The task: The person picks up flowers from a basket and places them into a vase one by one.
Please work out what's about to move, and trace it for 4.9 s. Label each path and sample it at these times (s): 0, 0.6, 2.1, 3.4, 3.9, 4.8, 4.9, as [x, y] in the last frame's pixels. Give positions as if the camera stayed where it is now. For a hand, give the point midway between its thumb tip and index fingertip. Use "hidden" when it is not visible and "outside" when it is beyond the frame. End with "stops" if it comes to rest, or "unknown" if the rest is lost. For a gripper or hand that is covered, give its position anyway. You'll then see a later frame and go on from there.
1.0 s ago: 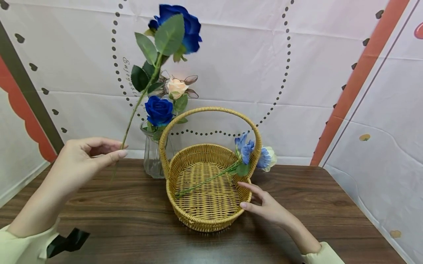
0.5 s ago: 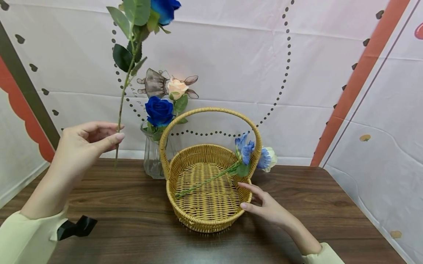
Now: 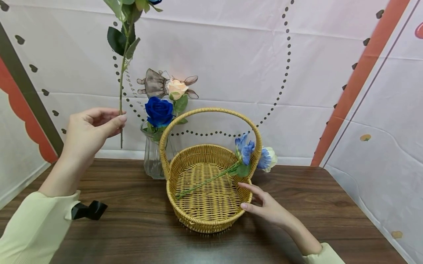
dark blue rose: [132, 13] [123, 19] [143, 26] [148, 54] [137, 42] [155, 85] [155, 85]
left hand: [122, 115] [131, 100] [144, 115] [148, 112] [146, 105] [140, 126] [140, 130]

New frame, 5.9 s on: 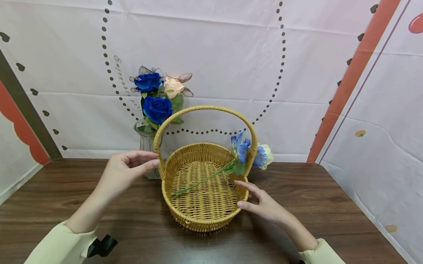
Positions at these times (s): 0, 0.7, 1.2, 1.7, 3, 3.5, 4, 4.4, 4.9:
light blue iris: [243, 149] [243, 149] [243, 149] [243, 149] [244, 146] [246, 138] [254, 131] [253, 124] [242, 123]
left hand: [155, 160] [182, 171] [193, 176] [198, 179] [194, 183] [197, 177] [197, 167] [196, 163] [189, 166]

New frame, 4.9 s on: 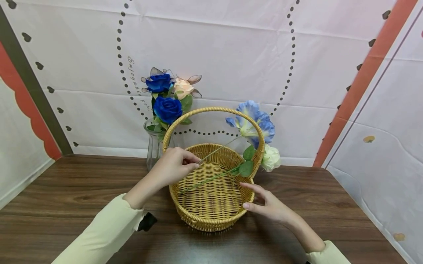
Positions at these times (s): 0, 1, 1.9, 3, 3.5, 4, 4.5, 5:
light blue iris: [251, 125] [228, 139] [206, 123] [139, 36] [121, 19] [124, 10] [123, 14] [139, 37]
left hand: [197, 166] [158, 181] [124, 183] [118, 141] [124, 119] [138, 100] [147, 97] [151, 110]

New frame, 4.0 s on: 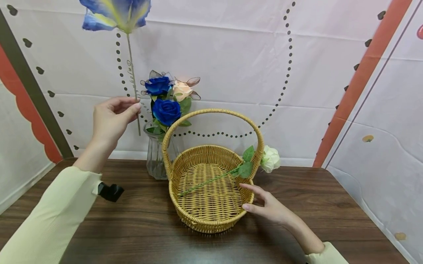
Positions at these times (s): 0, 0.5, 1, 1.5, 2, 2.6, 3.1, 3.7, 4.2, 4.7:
light blue iris: [122, 15] [122, 18] [138, 41] [139, 112] [138, 120] stops
left hand: [137, 102] [146, 100] [151, 112] [135, 122] [139, 142] [146, 156] [162, 172] [186, 180] [198, 180] [203, 179]

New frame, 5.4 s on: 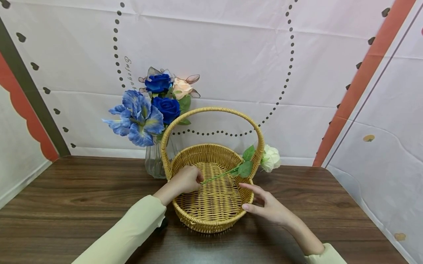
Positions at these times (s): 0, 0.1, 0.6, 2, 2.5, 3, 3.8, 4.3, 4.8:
white rose: [269, 158] [269, 158] [269, 157] [266, 129] [251, 129] [239, 137] [220, 131] [184, 70] [160, 25]
left hand: [199, 185] [198, 186] [197, 184] [188, 174] [170, 180] [152, 188] [122, 194] [125, 172] [142, 149]

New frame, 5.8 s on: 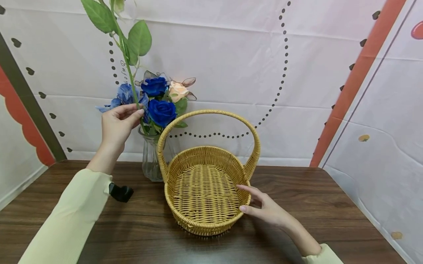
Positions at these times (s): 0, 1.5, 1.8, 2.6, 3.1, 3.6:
white rose: [118, 15] [87, 45] [118, 46] [89, 82] [110, 80] hidden
left hand: [140, 107] [133, 113] [140, 117] [134, 124] [136, 122] unknown

